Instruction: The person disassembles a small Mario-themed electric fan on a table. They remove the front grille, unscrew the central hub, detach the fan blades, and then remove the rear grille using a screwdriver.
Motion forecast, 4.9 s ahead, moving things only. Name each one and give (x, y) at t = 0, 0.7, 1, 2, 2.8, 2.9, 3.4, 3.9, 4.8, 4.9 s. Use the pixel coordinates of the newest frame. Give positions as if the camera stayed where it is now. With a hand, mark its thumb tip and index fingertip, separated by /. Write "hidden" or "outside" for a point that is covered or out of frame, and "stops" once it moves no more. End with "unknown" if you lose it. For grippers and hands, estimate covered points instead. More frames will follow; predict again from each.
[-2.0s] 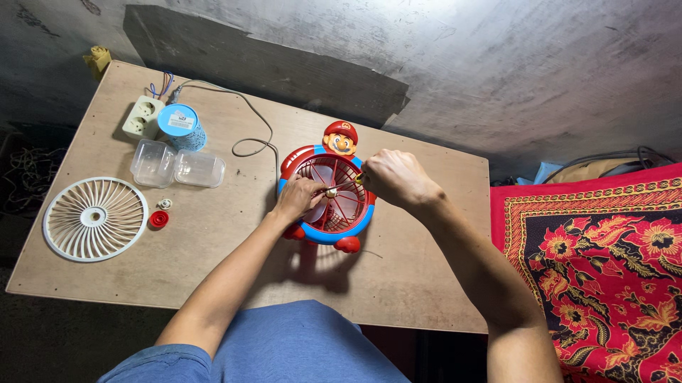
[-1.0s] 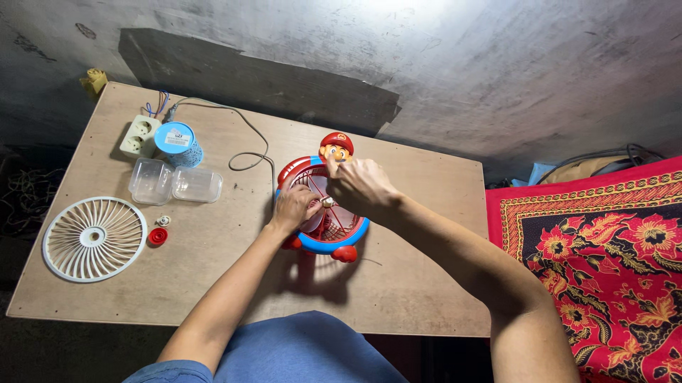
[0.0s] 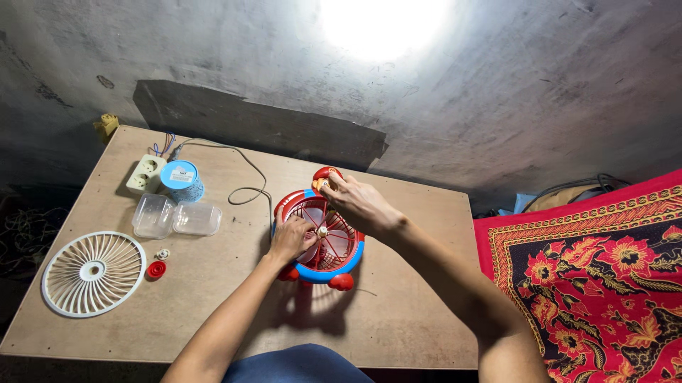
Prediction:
yellow and black screwdriver: (325, 209) (343, 201) (352, 206) (345, 205) stops
left hand: (316, 238)/(312, 229) (315, 238)/(304, 220) (312, 231)/(306, 214) (309, 230)/(307, 221) stops
right hand: (334, 202)/(323, 183) (337, 204)/(351, 179) (345, 209)/(358, 188) (345, 204)/(353, 187) (352, 202)/(349, 185) (339, 203)/(348, 188) (358, 201)/(355, 183) (357, 196)/(358, 177) (337, 197)/(347, 185) (338, 197)/(347, 183)

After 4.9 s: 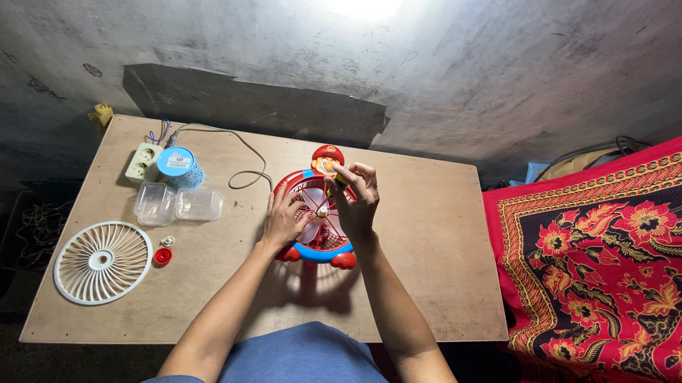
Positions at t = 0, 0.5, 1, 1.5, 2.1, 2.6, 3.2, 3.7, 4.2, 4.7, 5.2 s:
right hand: (327, 179)/(336, 165) (322, 184)/(337, 167) (334, 178)/(338, 158) (344, 176)/(344, 155) (348, 178)/(344, 157) (343, 177)/(346, 154) (346, 174)/(344, 153) (341, 179)/(338, 157) (343, 178)/(339, 157) (342, 174)/(345, 152) (341, 174)/(344, 152)

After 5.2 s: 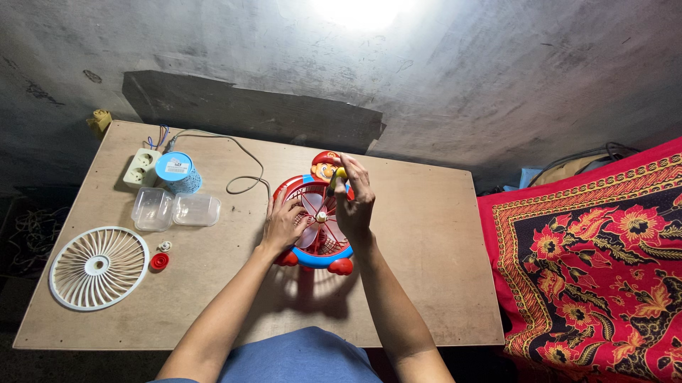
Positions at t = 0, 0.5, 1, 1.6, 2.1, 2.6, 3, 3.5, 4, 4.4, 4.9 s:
yellow and black screwdriver: (335, 183) (334, 182) (336, 184) (335, 185) (337, 186) (336, 188) (334, 183) (411, 165) (387, 211) (378, 221) (353, 192)
right hand: (339, 177)/(342, 156) (331, 177)/(338, 162) (325, 178)/(334, 167) (321, 182)/(332, 171) (324, 182)/(333, 167) (341, 179)/(336, 162) (335, 179)/(339, 157) (437, 171)/(444, 167) (396, 231)/(404, 234) (374, 244)/(386, 234) (341, 219)/(346, 206)

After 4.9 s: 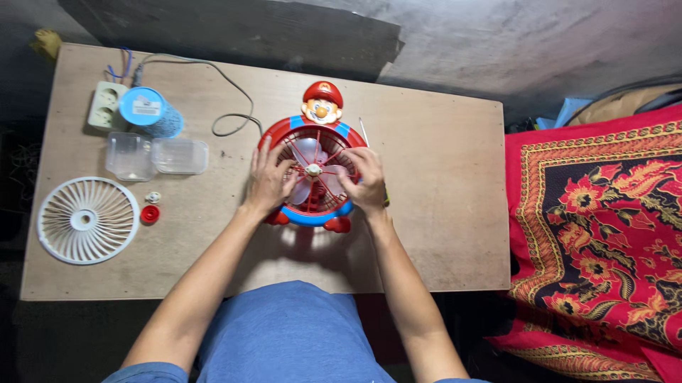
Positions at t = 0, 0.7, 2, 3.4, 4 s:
red and blue Mario fan: (313, 169) (308, 170) (309, 164) (314, 150) (304, 123)
small cream plastic hub gear: (313, 169) (308, 167) (197, 199) (175, 204) (175, 204)
left hand: (296, 175)/(292, 163) (296, 177)/(295, 167) (163, 188)/(152, 170) (282, 125)/(277, 113) (249, 138)/(254, 113)
right hand: (341, 171)/(347, 156) (310, 167)/(309, 160) (208, 208)/(199, 185) (361, 133)/(362, 122) (347, 152)/(355, 134)

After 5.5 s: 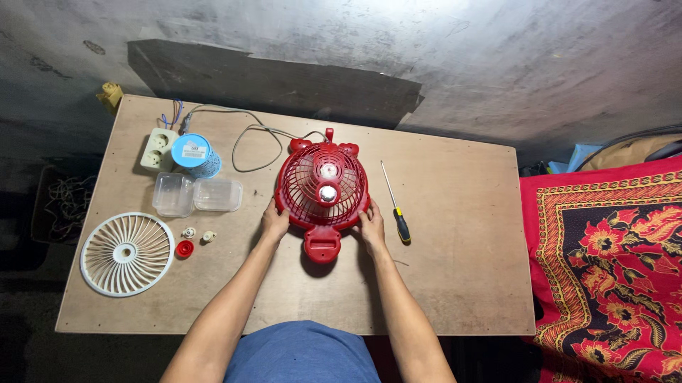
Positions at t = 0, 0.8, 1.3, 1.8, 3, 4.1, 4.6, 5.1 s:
yellow and black screwdriver: (399, 216) (399, 196) (400, 197) (385, 208) (336, 247) (318, 240) (321, 242) (326, 251)
left hand: (288, 207)/(281, 194) (346, 185)/(342, 158) (353, 170)/(363, 165) (344, 209)/(351, 195) (321, 252)/(326, 237) (320, 254)/(326, 238) (327, 249)/(330, 229) (336, 245)/(331, 231)
right hand: (361, 211)/(368, 198) (401, 206)/(404, 194) (404, 201)/(417, 180) (386, 200)/(397, 190) (322, 245)/(334, 234) (316, 235)/(336, 232) (330, 238)/(329, 232) (329, 255)/(337, 220)

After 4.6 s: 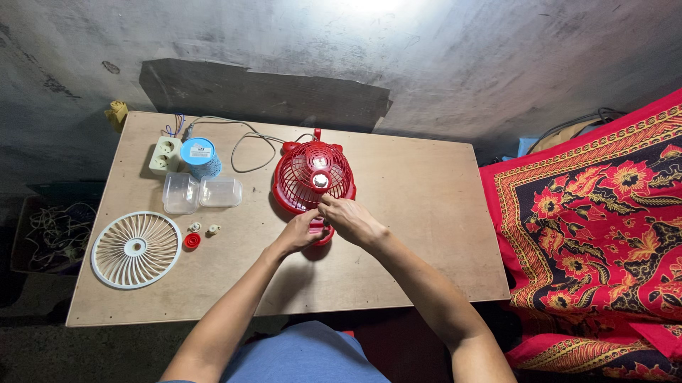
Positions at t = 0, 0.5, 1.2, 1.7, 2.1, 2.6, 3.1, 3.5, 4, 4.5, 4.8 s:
yellow and black screwdriver: (323, 216) (332, 212) (328, 217) (334, 207) (327, 214) (332, 206) (328, 214) (336, 210) (334, 212) (339, 215) (339, 209)
left hand: (325, 232)/(325, 216) (334, 221)/(329, 212) (324, 227)/(337, 213) (335, 214)/(325, 207) (327, 229)/(337, 202) (335, 218)/(324, 211) (326, 230)/(338, 204) (330, 222)/(331, 210) (337, 230)/(333, 206) (331, 227)/(339, 213) (338, 221)/(335, 211)
right hand: (329, 214)/(328, 210) (333, 219)/(338, 190) (329, 219)/(324, 204) (325, 209)/(339, 199) (327, 220)/(327, 204) (325, 209)/(340, 197) (328, 218)/(325, 200) (329, 208)/(338, 189) (328, 215)/(329, 202) (330, 216)/(338, 195) (333, 210)/(343, 204)

